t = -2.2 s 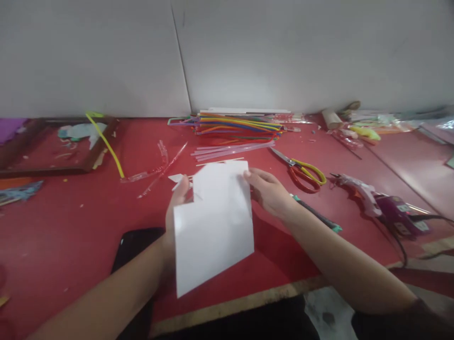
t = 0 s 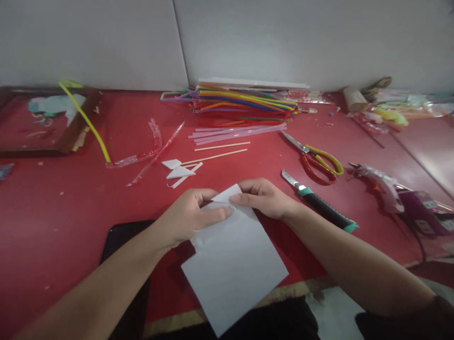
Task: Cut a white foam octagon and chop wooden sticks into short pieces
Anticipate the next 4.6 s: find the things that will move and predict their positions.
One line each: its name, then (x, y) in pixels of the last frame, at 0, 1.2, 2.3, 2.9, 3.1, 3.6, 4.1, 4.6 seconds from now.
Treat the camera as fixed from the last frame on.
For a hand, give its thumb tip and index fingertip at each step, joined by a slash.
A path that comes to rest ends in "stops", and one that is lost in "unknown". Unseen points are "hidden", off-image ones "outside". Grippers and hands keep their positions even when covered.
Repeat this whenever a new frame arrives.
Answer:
white foam sheet: (233, 263) (229, 271) (240, 242) (239, 243) (239, 245) (240, 222) (225, 148) (233, 145)
white foam octagon: hidden hidden (210, 213) (208, 216) (209, 216) (207, 204) (194, 176) (203, 180)
left hand: (234, 209)/(230, 212) (232, 210)/(227, 215) (230, 202)/(225, 192) (232, 213)/(228, 197) (233, 212)/(229, 198) (225, 194)/(222, 186) (191, 160)/(193, 158) (218, 178)/(217, 165)
right hand: (233, 198)/(228, 203) (236, 212)/(239, 206) (237, 200)/(236, 201) (240, 209)/(236, 208) (241, 208)/(237, 207) (260, 166)/(240, 179) (251, 172)/(242, 157) (240, 180)/(238, 159)

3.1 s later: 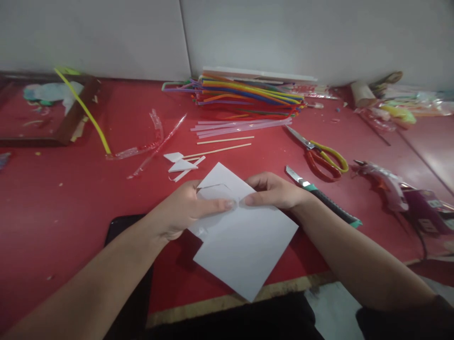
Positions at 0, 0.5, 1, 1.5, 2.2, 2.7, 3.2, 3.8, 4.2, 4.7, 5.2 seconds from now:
white foam sheet: (244, 239) (246, 216) (232, 137) (241, 135) (243, 133) (250, 131) (251, 131) (267, 119) (265, 109) (128, 130) (131, 120)
white foam octagon: (211, 210) (210, 198) (197, 168) (206, 172) (206, 175) (207, 175) (206, 178) (221, 186) (235, 199) stops
left hand: (237, 206)/(232, 192) (229, 187)/(225, 180) (194, 152)/(196, 150) (223, 171)/(220, 157) (221, 170)/(218, 157) (223, 170)/(219, 161) (223, 172)/(218, 163) (233, 186)/(233, 178) (241, 205)/(243, 197) (220, 204)/(237, 192) (213, 201)/(233, 178)
right hand: (244, 202)/(240, 202) (266, 159)/(244, 174) (257, 165)/(247, 150) (245, 174)/(243, 153) (243, 174)/(245, 146) (241, 173)/(245, 158) (241, 174)/(245, 176) (265, 149)/(264, 146) (273, 138)/(267, 139) (186, 141)/(154, 127) (239, 168)/(235, 172)

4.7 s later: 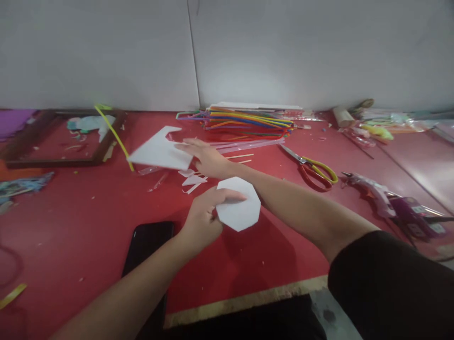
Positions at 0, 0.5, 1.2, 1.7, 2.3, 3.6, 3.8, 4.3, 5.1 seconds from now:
white foam octagon: (238, 204) (241, 205) (267, 173) (262, 175) (256, 184) (245, 191) (245, 192) (238, 212) (243, 210)
green and black utility knife: (320, 209) (320, 209) (320, 209) (320, 209) (320, 209) (320, 209) (320, 209) (304, 196) (270, 214)
long wooden stick: (238, 162) (238, 162) (238, 162) (227, 162) (221, 160) stops
left hand: (229, 210)/(243, 199) (223, 209)/(239, 188) (242, 240)/(254, 211) (203, 196)/(209, 172) (236, 189)/(229, 178) (239, 193)/(234, 189) (239, 192)/(236, 188) (235, 203)/(234, 191) (242, 234)/(257, 218)
right hand: (198, 159)/(175, 149) (244, 180)/(240, 183) (271, 165)/(269, 165) (270, 165)/(272, 172) (267, 170)/(264, 177) (268, 171)/(259, 173) (256, 181)/(252, 187) (289, 192)/(291, 182) (275, 217)/(257, 202)

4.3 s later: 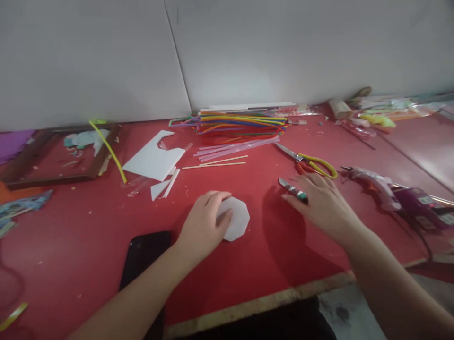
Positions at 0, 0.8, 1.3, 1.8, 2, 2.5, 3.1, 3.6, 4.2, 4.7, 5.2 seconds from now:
white foam octagon: (233, 218) (238, 215) (242, 219) (242, 219) (242, 220) (243, 219) (239, 224) (231, 221) (236, 200) (229, 201) (236, 213)
green and black utility knife: (302, 195) (267, 217) (266, 224) (267, 225) (268, 225) (285, 244) (296, 232) (274, 192) (275, 185) (276, 188) (290, 184)
left hand: (230, 209)/(229, 196) (238, 240)/(253, 223) (240, 234)/(250, 215) (242, 234)/(249, 215) (242, 234)/(250, 215) (248, 234)/(249, 215) (251, 240)/(244, 205) (243, 224)/(240, 213) (237, 213)/(229, 187) (230, 199)/(225, 189) (237, 206)/(236, 202)
right hand: (285, 193)/(287, 182) (271, 221)/(252, 206) (272, 229)/(249, 210) (272, 227)/(249, 210) (273, 229)/(247, 211) (291, 250)/(263, 224) (296, 237)/(280, 213) (267, 189)/(263, 181) (273, 178)/(269, 173) (272, 186)/(267, 179) (263, 194)/(257, 184)

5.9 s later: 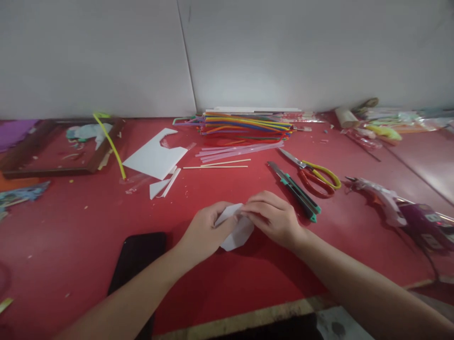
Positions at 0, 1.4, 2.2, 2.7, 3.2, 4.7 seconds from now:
white foam octagon: (235, 228) (235, 226) (238, 245) (236, 241) (234, 238) (227, 221)
left hand: (240, 216)/(240, 216) (233, 204)/(237, 217) (240, 213)/(237, 231) (236, 210)/(234, 227) (234, 205)/(232, 224) (224, 194)/(224, 209)
right hand: (246, 214)/(240, 214) (244, 215)/(241, 201) (245, 221)/(239, 226) (247, 222)/(241, 229) (246, 222)/(240, 229) (255, 222)/(247, 229)

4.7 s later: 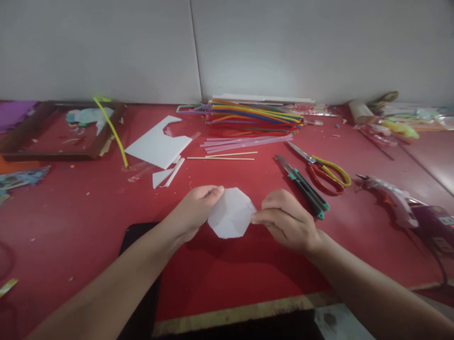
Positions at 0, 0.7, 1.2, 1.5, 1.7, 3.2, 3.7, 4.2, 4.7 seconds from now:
white foam octagon: (231, 212) (226, 203) (224, 196) (224, 194) (221, 190) (243, 185) (245, 184) (246, 186) (224, 191)
translucent white backing film: (251, 217) (252, 209) (254, 206) (259, 205) (257, 208) (217, 200) (199, 190) (181, 179) (164, 169)
left hand: (229, 185)/(229, 201) (222, 180)/(223, 190) (217, 174)/(217, 182) (215, 174)/(216, 181) (211, 172)/(214, 178) (239, 201)/(234, 196) (224, 183)/(225, 194) (203, 171)/(200, 161) (230, 192)/(221, 179)
right hand: (262, 215)/(254, 222) (271, 217)/(262, 224) (277, 214)/(269, 220) (286, 210)/(281, 217) (285, 215)/(281, 224) (256, 196)/(261, 210) (257, 197)/(260, 209) (263, 199)/(264, 198) (269, 198)/(260, 192)

